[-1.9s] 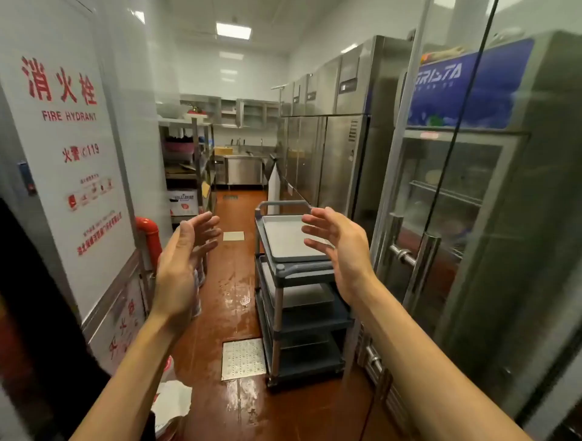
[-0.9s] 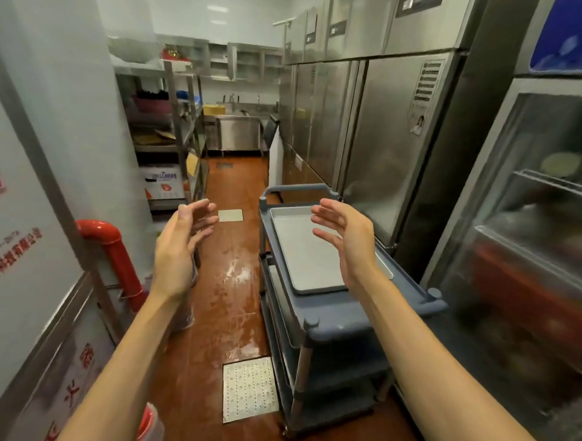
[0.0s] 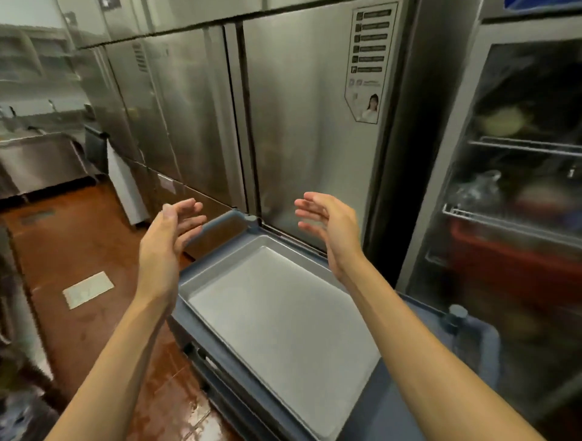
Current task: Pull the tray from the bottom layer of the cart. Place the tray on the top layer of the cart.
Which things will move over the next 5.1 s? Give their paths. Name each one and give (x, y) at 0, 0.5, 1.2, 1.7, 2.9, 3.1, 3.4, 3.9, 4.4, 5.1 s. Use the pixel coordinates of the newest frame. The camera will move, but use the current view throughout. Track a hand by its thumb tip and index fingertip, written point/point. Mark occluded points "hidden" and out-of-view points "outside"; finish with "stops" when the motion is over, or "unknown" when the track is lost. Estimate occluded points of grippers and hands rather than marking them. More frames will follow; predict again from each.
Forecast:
silver metal baking tray: (260, 404) (260, 404) (260, 404) (260, 404) (261, 388) (256, 387) (238, 389) (204, 396) (151, 383) (90, 272)
left hand: (167, 206)/(196, 200) (223, 246)/(242, 249) (202, 290)/(221, 299) (192, 317)/(205, 326) (225, 385)/(230, 383) (221, 379)/(225, 378) (209, 383)/(214, 373) (165, 395)/(177, 376) (116, 374)/(133, 345) (46, 265)/(84, 241)
right hand: (315, 199)/(303, 199) (336, 276)/(329, 269) (280, 349)/(281, 340) (261, 384)/(258, 375) (274, 437)/(278, 428) (273, 434)/(275, 425) (252, 439)/(259, 421) outside/(212, 428) (148, 416)/(188, 393) (68, 316)/(97, 310)

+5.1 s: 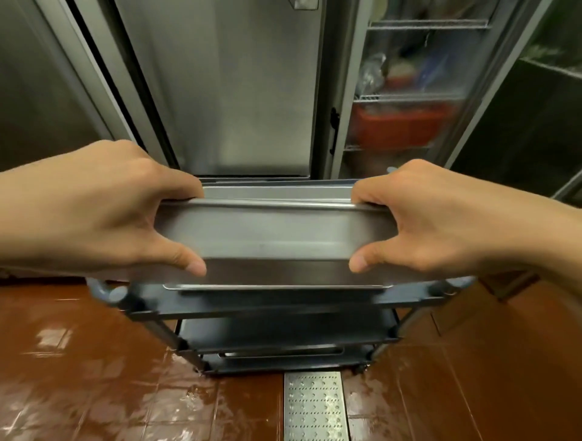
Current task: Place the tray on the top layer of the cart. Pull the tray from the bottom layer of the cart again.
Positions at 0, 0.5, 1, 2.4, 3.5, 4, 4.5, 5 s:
silver metal baking tray: (277, 232) (275, 207) (278, 224) (280, 237) (281, 228) stops
left hand: (205, 262)/(187, 220) (233, 233)/(209, 199) (242, 256)/(229, 245) (253, 286)/(240, 282) (247, 300)/(258, 293) (259, 346)/(266, 344) (267, 354)/(273, 357) (273, 355)/(275, 356)
right hand: (339, 268)/(376, 235) (309, 221)/(330, 194) (310, 256)/(318, 243) (303, 287)/(315, 282) (318, 296)/(307, 290) (307, 340)/(299, 341) (301, 346)/(295, 348) (299, 351)/(296, 351)

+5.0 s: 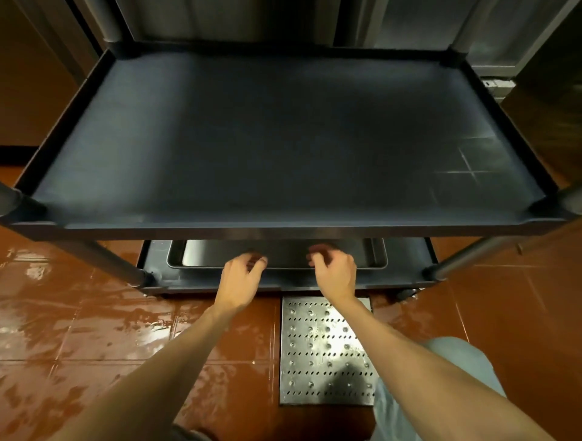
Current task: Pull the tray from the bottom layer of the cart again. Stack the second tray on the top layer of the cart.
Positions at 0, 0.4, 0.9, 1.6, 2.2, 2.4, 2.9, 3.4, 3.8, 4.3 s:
silver metal baking tray: (280, 253) (277, 249) (277, 249) (276, 257) (257, 324) hidden hidden hidden hidden hidden
left hand: (262, 259)/(266, 261) (262, 278)/(258, 264) (254, 275)/(256, 260) (247, 275)/(254, 256) (187, 386)/(192, 328) unknown
right hand: (315, 252)/(309, 254) (303, 277)/(301, 263) (313, 271)/(307, 263) (310, 276)/(313, 269) (344, 381)/(346, 333) unknown

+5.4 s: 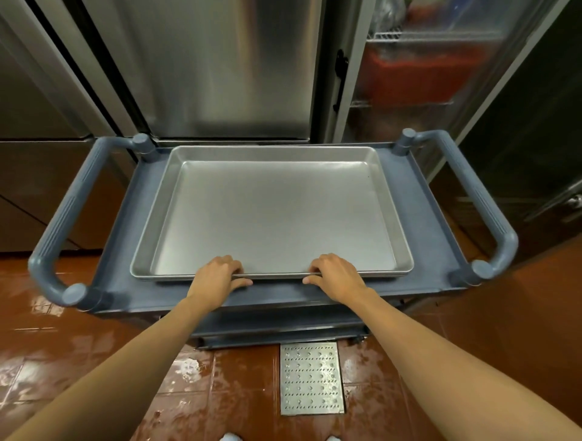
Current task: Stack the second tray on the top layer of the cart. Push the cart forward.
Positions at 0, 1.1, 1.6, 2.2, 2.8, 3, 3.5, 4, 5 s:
blue-grey three-shelf utility cart: (273, 236) (273, 236) (273, 236) (273, 236) (273, 236) (273, 236) (273, 236) (273, 236) (255, 253)
silver metal baking tray: (273, 214) (271, 220) (271, 220) (271, 220) (271, 220) (271, 220) (271, 220) (271, 220) (241, 234)
left hand: (252, 278)/(239, 273) outside outside outside outside outside (574, 33)/(528, 33) (519, 66)/(486, 67) (467, 206)/(454, 205)
right hand: (302, 275)/(312, 271) outside outside outside outside outside outside outside/(447, 12) (444, 171)/(437, 173)

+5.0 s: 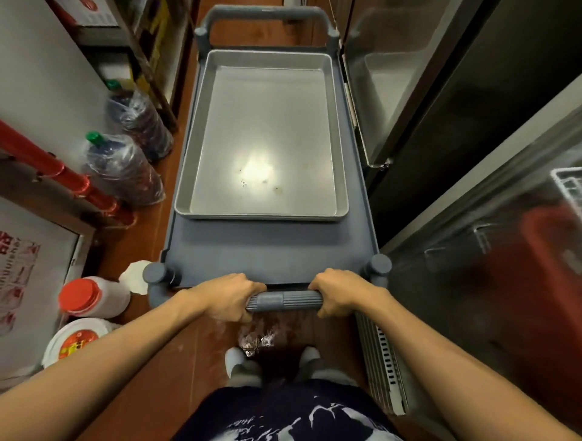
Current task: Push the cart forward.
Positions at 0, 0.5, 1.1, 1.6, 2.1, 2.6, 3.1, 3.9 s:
blue-grey three-shelf utility cart: (268, 168) (269, 147) (269, 123) (263, 91) (268, 73) (266, 46) (271, 35) (271, 28)
silver metal baking tray: (264, 136) (264, 112) (263, 83) (259, 50) (263, 28) (263, 3) outside outside
left hand: (247, 315)/(254, 302) (257, 241)/(240, 244) (250, 159)/(234, 175) (255, 97)/(246, 110) (254, 59)/(243, 70) (252, 24)/(241, 33) (261, 4)/(253, 15) outside
right hand: (320, 313)/(317, 303) (284, 239)/(307, 244) (288, 160)/(302, 173) (289, 103)/(296, 113) (289, 60)/(297, 72) (287, 23)/(293, 36) (293, 6)/(301, 19) outside/(295, 7)

